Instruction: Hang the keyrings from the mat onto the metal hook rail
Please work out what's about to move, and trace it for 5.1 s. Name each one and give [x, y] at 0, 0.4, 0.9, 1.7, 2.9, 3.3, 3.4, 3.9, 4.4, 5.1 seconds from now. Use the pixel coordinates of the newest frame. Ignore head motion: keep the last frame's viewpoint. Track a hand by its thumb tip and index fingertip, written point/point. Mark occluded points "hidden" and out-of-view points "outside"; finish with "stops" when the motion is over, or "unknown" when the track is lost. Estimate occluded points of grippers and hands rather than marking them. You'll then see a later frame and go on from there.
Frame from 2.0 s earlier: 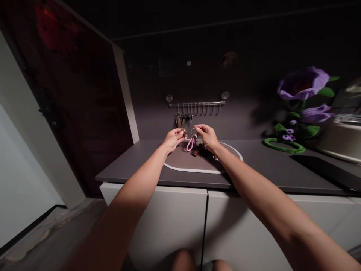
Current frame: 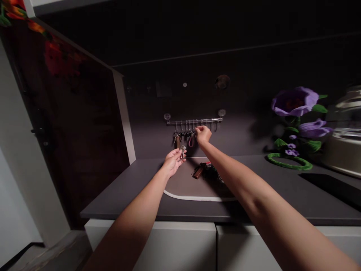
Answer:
small ring of silver keys: [183, 151] [183, 151] [185, 152] [188, 159] [189, 159] [190, 158] [190, 158] [197, 150] [199, 139] [199, 135]
left hand: [182, 151]/[182, 149] [182, 151]/[182, 149] [183, 151]/[184, 150] [188, 157]/[188, 155] [188, 154]/[186, 154] [190, 153]/[187, 153] [190, 154]/[188, 154] [192, 157]/[190, 158] [192, 160]/[191, 161] [191, 159]/[189, 161]
right hand: [196, 128]/[196, 128] [197, 131]/[197, 131] [192, 147]/[191, 145] [191, 156]/[189, 156] [191, 154]/[190, 154] [191, 153]/[192, 154] [192, 153]/[192, 153] [197, 146]/[199, 148] [200, 132]/[201, 134] [199, 127]/[198, 129]

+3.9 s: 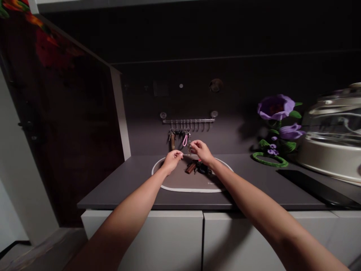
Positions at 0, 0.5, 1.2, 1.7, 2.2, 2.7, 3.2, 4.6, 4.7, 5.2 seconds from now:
small ring of silver keys: [190, 148] [192, 138] [193, 134] [192, 136] stops
keyring with brown leather strap: [191, 168] [191, 168] [191, 168] [191, 168] [191, 168] [191, 168] [191, 168] [187, 161] [187, 160] [186, 156]
left hand: [185, 154]/[184, 155] [186, 156]/[184, 157] [184, 156]/[183, 158] [184, 156]/[183, 158] [183, 156]/[182, 157] [185, 155]/[183, 155] [193, 156]/[193, 156] [188, 153]/[189, 154] [187, 152]/[188, 153] [181, 147]/[185, 148]
right hand: [191, 143]/[192, 146] [194, 131]/[195, 133] [193, 126]/[192, 128] [193, 131]/[193, 131] [194, 135]/[194, 135] [199, 142]/[199, 144] [199, 153]/[199, 154] [198, 157]/[196, 158] stops

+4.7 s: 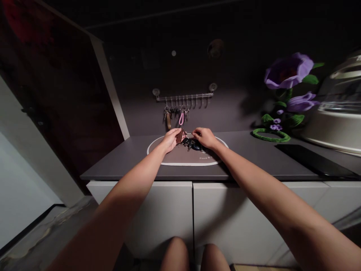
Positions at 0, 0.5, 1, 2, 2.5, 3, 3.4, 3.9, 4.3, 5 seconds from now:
keyring with brown leather strap: [182, 137] [180, 133] [179, 131] [179, 130] [183, 130] [190, 124] [191, 119] [192, 113] stops
left hand: [182, 129]/[183, 131] [175, 124]/[179, 125] [173, 124]/[179, 122] [172, 123]/[178, 123] [179, 126]/[179, 127] [186, 131]/[185, 131] [184, 131]/[182, 129] [181, 131]/[182, 133] stops
right hand: [193, 134]/[192, 135] [191, 134]/[190, 134] [188, 134]/[187, 132] [190, 129]/[188, 130] [192, 124]/[191, 125] [193, 115]/[194, 118] [194, 108]/[194, 112] [195, 100]/[193, 104] [196, 102]/[194, 105] [196, 106]/[195, 108]

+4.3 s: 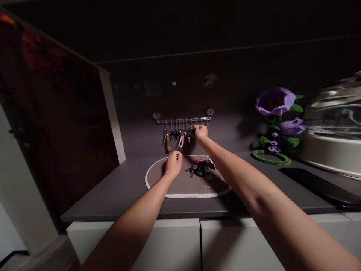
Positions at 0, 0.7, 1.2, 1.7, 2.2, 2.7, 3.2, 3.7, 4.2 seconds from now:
keyring with black fob and keys: [192, 171] [192, 171] [192, 171] [192, 171] [191, 170] [190, 169] [187, 161] stops
left hand: [180, 155]/[182, 156] [182, 155]/[183, 157] [185, 158]/[186, 158] [192, 164]/[193, 164] [194, 173]/[190, 171] [187, 168]/[185, 171] [182, 157]/[181, 159] [180, 153]/[179, 155] [181, 155]/[179, 155]
right hand: [195, 125]/[192, 128] [195, 129]/[193, 130] [195, 134]/[196, 135] [194, 146]/[194, 148] [197, 156]/[195, 156] [198, 159]/[194, 159] [195, 159]/[192, 159] [192, 159]/[190, 158] [194, 154]/[193, 156]

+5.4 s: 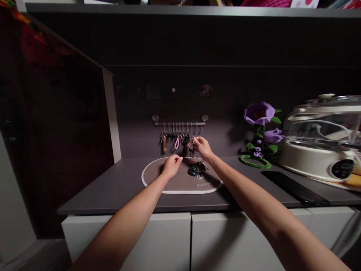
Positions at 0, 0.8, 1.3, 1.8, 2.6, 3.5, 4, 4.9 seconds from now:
keyring with black fob and keys: [191, 148] [190, 139] [191, 139] [190, 143] stops
keyring with green-buttoned remote: [196, 170] [196, 170] [196, 170] [196, 170] [196, 170] [196, 170] [197, 170] [192, 161]
left hand: [182, 158]/[181, 162] [183, 158]/[182, 163] [182, 158]/[181, 163] [182, 159]/[181, 163] [184, 163]/[183, 162] [196, 167]/[190, 172] [192, 166]/[191, 166] [186, 153]/[184, 151]
right hand: [193, 138]/[194, 140] [192, 129]/[192, 133] [193, 133]/[193, 136] unknown

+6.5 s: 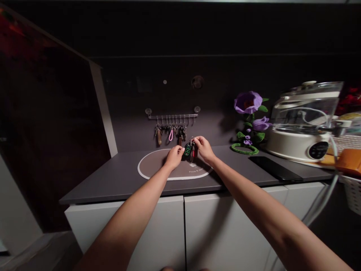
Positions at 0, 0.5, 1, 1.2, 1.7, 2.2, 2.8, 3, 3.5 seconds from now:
keyring with green-buttoned remote: [190, 150] [191, 136] [191, 131] [189, 131] [189, 131] [190, 133] stops
left hand: [184, 149]/[184, 151] [180, 147]/[181, 151] [180, 148]/[181, 152] [180, 148]/[181, 152] [179, 148]/[181, 152] [179, 148]/[180, 153] [179, 149]/[181, 151] [179, 149]/[181, 150] [177, 152]/[178, 153]
right hand: [194, 138]/[193, 141] [194, 125]/[193, 128] [193, 119]/[192, 124] [192, 119]/[191, 124] [191, 119]/[190, 124] [192, 122]/[191, 125] [194, 127]/[193, 126] [191, 132]/[190, 130] [187, 152]/[187, 154]

